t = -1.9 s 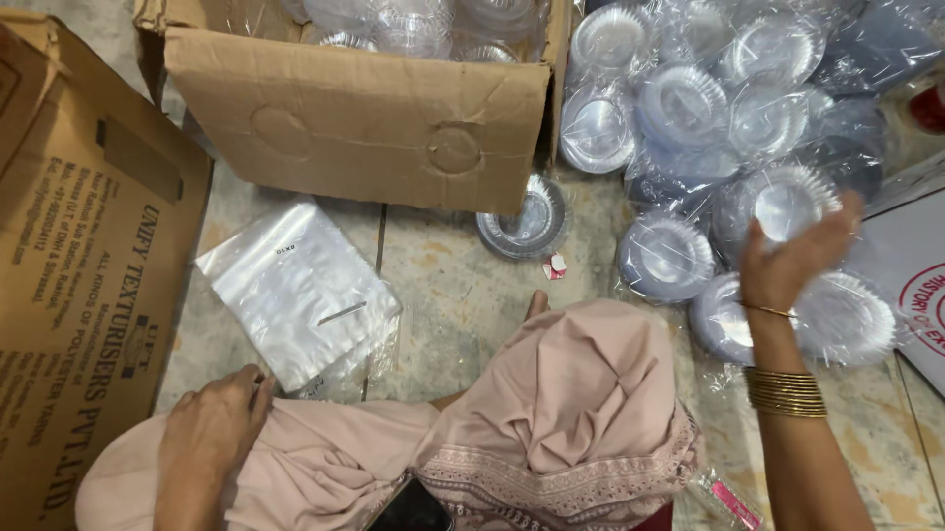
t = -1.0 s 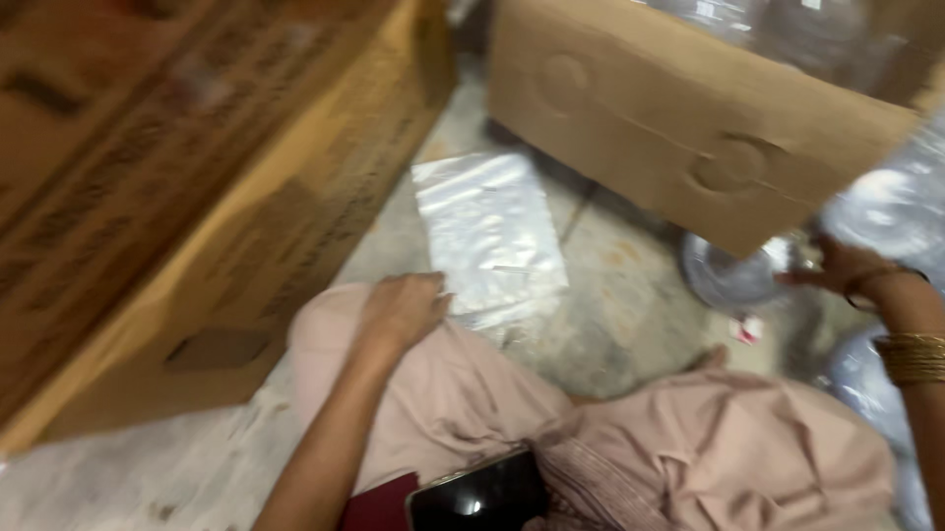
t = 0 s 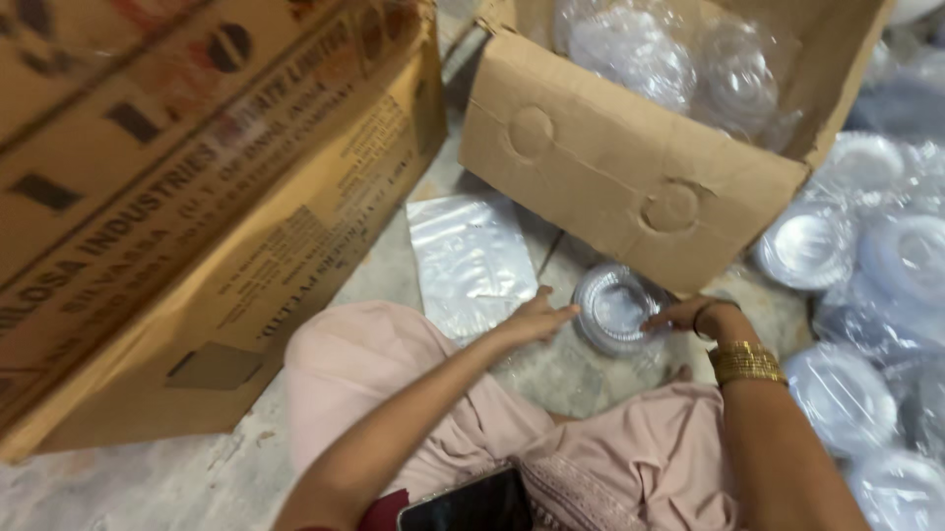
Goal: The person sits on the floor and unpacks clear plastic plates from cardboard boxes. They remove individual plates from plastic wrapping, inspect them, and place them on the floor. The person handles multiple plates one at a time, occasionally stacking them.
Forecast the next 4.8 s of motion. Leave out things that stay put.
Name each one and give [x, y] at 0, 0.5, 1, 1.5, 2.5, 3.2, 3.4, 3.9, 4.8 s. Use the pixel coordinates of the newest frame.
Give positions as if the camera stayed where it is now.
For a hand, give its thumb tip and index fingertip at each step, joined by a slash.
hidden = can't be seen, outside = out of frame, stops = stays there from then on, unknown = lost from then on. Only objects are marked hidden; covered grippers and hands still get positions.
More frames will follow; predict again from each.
stack of clear plastic plates: [617, 308] [583, 329] [588, 297] [495, 260] [387, 290] [371, 293] stops
open cardboard box of plates: [664, 125] [664, 125] [664, 125] [664, 125] [664, 125] [654, 76] [681, 61] [676, 78] [618, 110]
left hand: [582, 307]/[551, 286] [564, 335]/[535, 294] [533, 342]/[522, 299] [537, 391]/[532, 373] [539, 400]/[533, 384] [544, 322]/[543, 309] [575, 203]/[616, 150] [564, 207]/[577, 194] [554, 232]/[559, 222]
right hand: [635, 331]/[649, 327] [593, 328]/[605, 320] [600, 291]/[614, 294] [511, 256]/[516, 246] [410, 311]/[413, 285] [653, 183]/[680, 162] [643, 203]/[658, 193] [603, 234]/[619, 228] [565, 152]/[621, 98]

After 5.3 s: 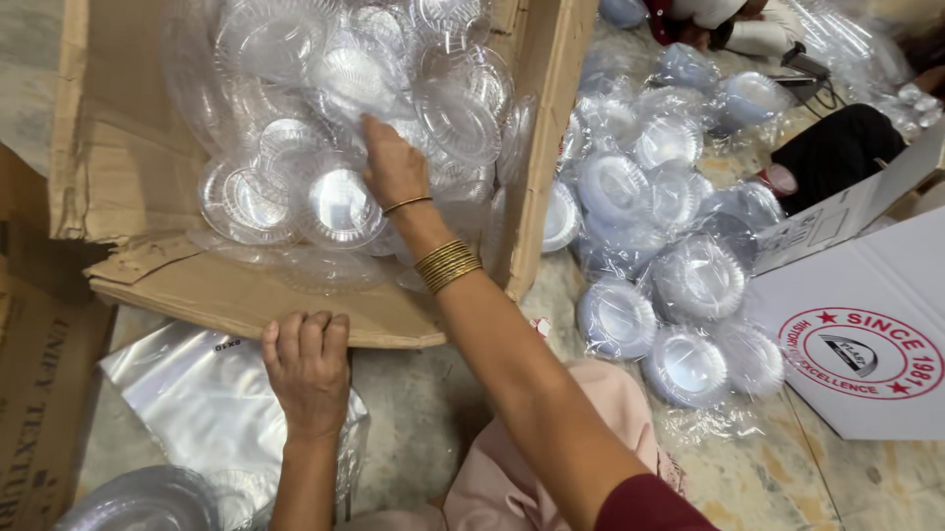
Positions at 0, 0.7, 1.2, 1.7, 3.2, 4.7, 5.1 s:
open cardboard box of plates: [332, 155] [341, 180] [342, 186] [354, 177] [386, 259] stops
bunch of clear plastic plates: hidden hidden [385, 164] [373, 199] [454, 262] [430, 398] [522, 321]
clear plastic plate: hidden hidden hidden hidden hidden [307, 370] [289, 400]
left hand: [338, 331]/[341, 317] [349, 323]/[347, 311] [348, 325]/[348, 312] [348, 325]/[347, 309] [359, 231]/[322, 176] [283, 436]/[286, 387] [230, 458]/[252, 402]
right hand: [368, 144]/[357, 108] [340, 177]/[337, 137] [382, 147]/[381, 131] [371, 177]/[375, 150] [505, 263]/[497, 245] [431, 373]/[418, 360] [527, 308]/[522, 283]

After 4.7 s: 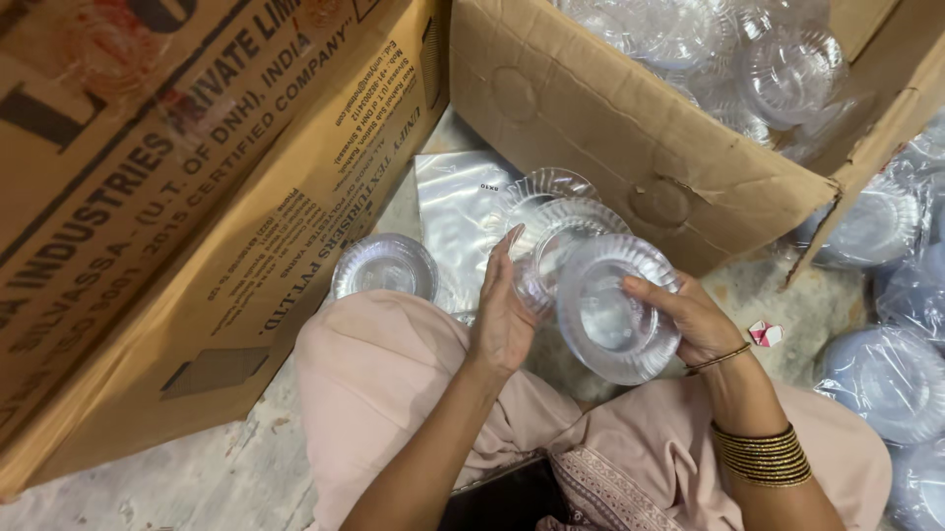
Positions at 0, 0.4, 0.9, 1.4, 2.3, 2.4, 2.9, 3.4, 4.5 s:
bunch of clear plastic plates: [617, 308] [767, 288] [713, 295] [624, 348] [584, 281] [586, 283] [584, 288] [570, 292] [594, 317]
clear plastic plate: [549, 214] [523, 230] [365, 256] [357, 276] stops
left hand: [503, 257]/[518, 226] [464, 250]/[489, 225] [377, 223]/[388, 198] [504, 261]/[517, 236] [506, 263]/[535, 252] [507, 265]/[538, 253] [504, 268]/[529, 253] [496, 272]/[524, 269] [531, 274]/[554, 278]
right hand: [633, 287]/[624, 272] [786, 275]/[794, 249] [740, 278]/[745, 242] [658, 338]/[634, 311] [635, 279]/[647, 248] [629, 281]/[642, 251] [626, 282]/[641, 253] [620, 286]/[638, 261] [641, 295]/[655, 276]

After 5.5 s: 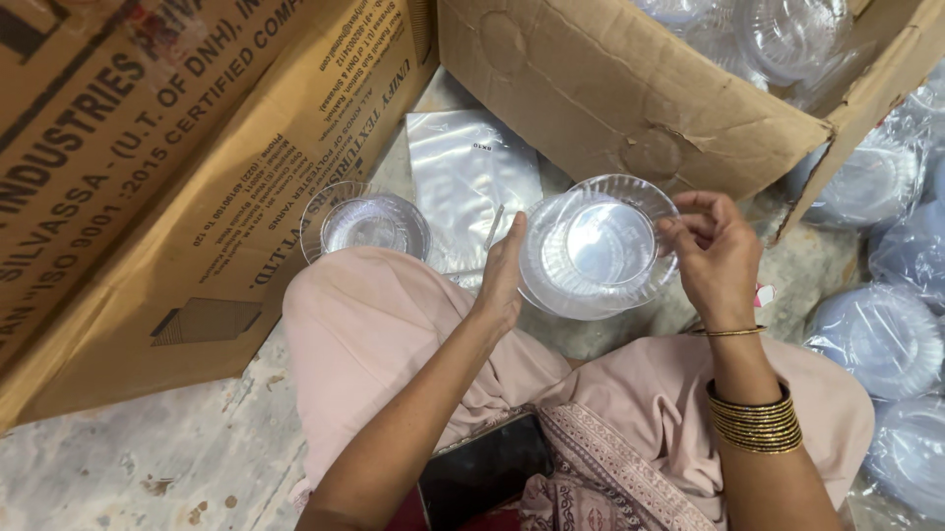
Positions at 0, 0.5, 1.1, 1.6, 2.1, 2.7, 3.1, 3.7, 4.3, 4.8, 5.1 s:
bunch of clear plastic plates: [585, 257] [587, 241] [498, 185] [544, 242] [522, 210] [565, 235] [563, 238] [522, 209] [556, 239] [534, 218] [551, 236]
clear plastic plate: [613, 240] [623, 218] [662, 260] [635, 275] [609, 288] hidden hidden hidden hidden hidden hidden
clear plastic plate: hidden hidden [519, 150] [585, 227] [602, 287] [602, 287] [602, 287] hidden hidden hidden hidden
clear plastic plate: hidden hidden hidden hidden hidden hidden [572, 230] [602, 294] [602, 294] hidden hidden
clear plastic plate: hidden hidden hidden hidden hidden hidden hidden hidden [566, 234] [605, 298] [605, 298]
left hand: [519, 219]/[543, 224] [547, 226]/[553, 218] [461, 192]/[450, 181] [509, 217]/[504, 203] [478, 200]/[471, 183] [495, 216]/[508, 214] [498, 217]/[514, 212] [445, 202]/[463, 193] [492, 215]/[507, 208] [462, 205]/[481, 196] [488, 211]/[502, 203]
right hand: [665, 224]/[678, 207] [682, 204]/[686, 187] [710, 214]/[702, 208] [651, 218]/[647, 204] [665, 242]/[666, 236] [632, 225]/[631, 213] [637, 223]/[645, 206] [666, 232]/[667, 221] [631, 228]/[635, 211] [660, 229]/[663, 217] [617, 234]/[621, 218]

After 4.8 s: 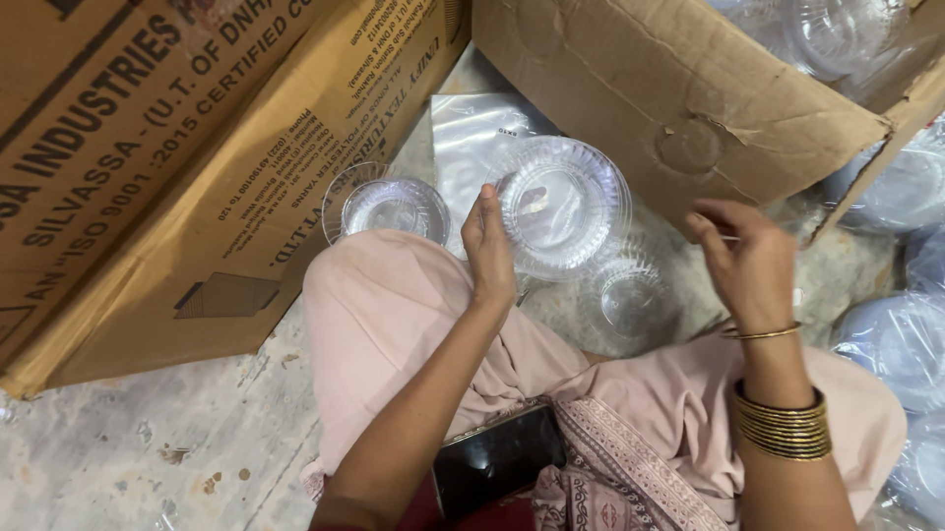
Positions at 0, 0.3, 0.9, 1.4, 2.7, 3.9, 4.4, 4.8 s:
bunch of clear plastic plates: [560, 208] [576, 227] [547, 201] [566, 214] [554, 203] [511, 191] [550, 204] [577, 221]
clear plastic plate: hidden [587, 218] [639, 289] [639, 289] hidden hidden hidden hidden
clear plastic plate: hidden hidden hidden [642, 218] [632, 289] hidden hidden hidden
clear plastic plate: hidden hidden hidden hidden [687, 252] [638, 290] hidden hidden
clear plastic plate: hidden hidden hidden hidden hidden [685, 196] [638, 291] [638, 291]
left hand: [487, 191]/[505, 183] [513, 198]/[526, 191] [473, 187]/[493, 178] [503, 191]/[529, 182] [482, 186]/[515, 171] [446, 181]/[470, 172] [481, 187]/[514, 172] [515, 198]/[546, 183]
right hand: [692, 224]/[695, 212] [647, 228]/[652, 211] [716, 237]/[715, 230] [703, 218]/[698, 214] [743, 220]/[740, 213] [765, 202]/[760, 192] [698, 227]/[699, 214] [647, 229]/[653, 214]

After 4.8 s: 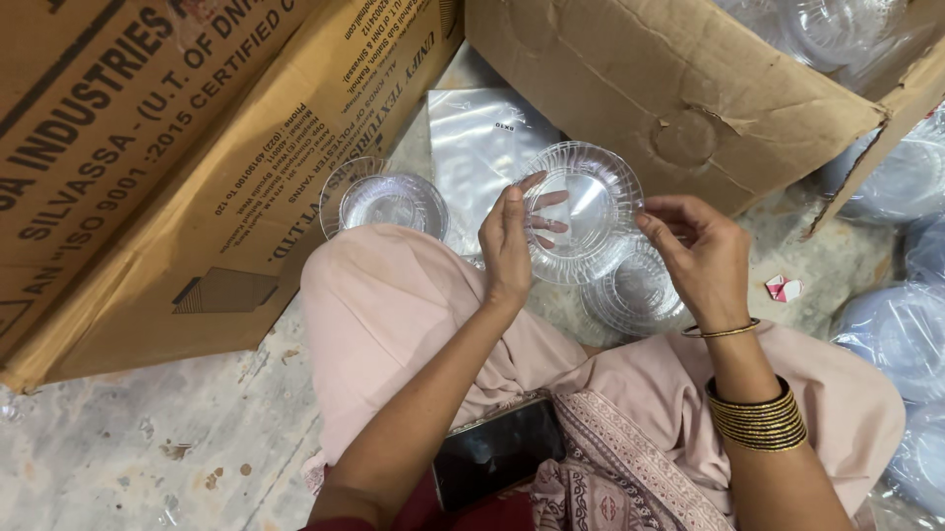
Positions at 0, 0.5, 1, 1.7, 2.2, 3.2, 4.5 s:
bunch of clear plastic plates: [574, 212] [553, 203] [532, 186] [546, 198] [552, 196] [571, 176] [647, 282]
clear plastic plate: hidden [650, 175] [677, 246] [638, 284] [638, 284] [638, 284] hidden
clear plastic plate: hidden hidden hidden [672, 164] [726, 141] [755, 134] [682, 156]
left hand: [511, 190]/[543, 175] [488, 185]/[526, 176] [452, 172]/[486, 161] [482, 179]/[521, 164] [474, 178]/[521, 159] [487, 180]/[526, 143] [557, 207]/[565, 179]
right hand: [644, 220]/[651, 205] [715, 195]/[724, 172] [748, 217]/[747, 202] [727, 190]/[731, 181] [780, 187]/[800, 168] [801, 201]/[871, 156] [737, 202]/[779, 155]

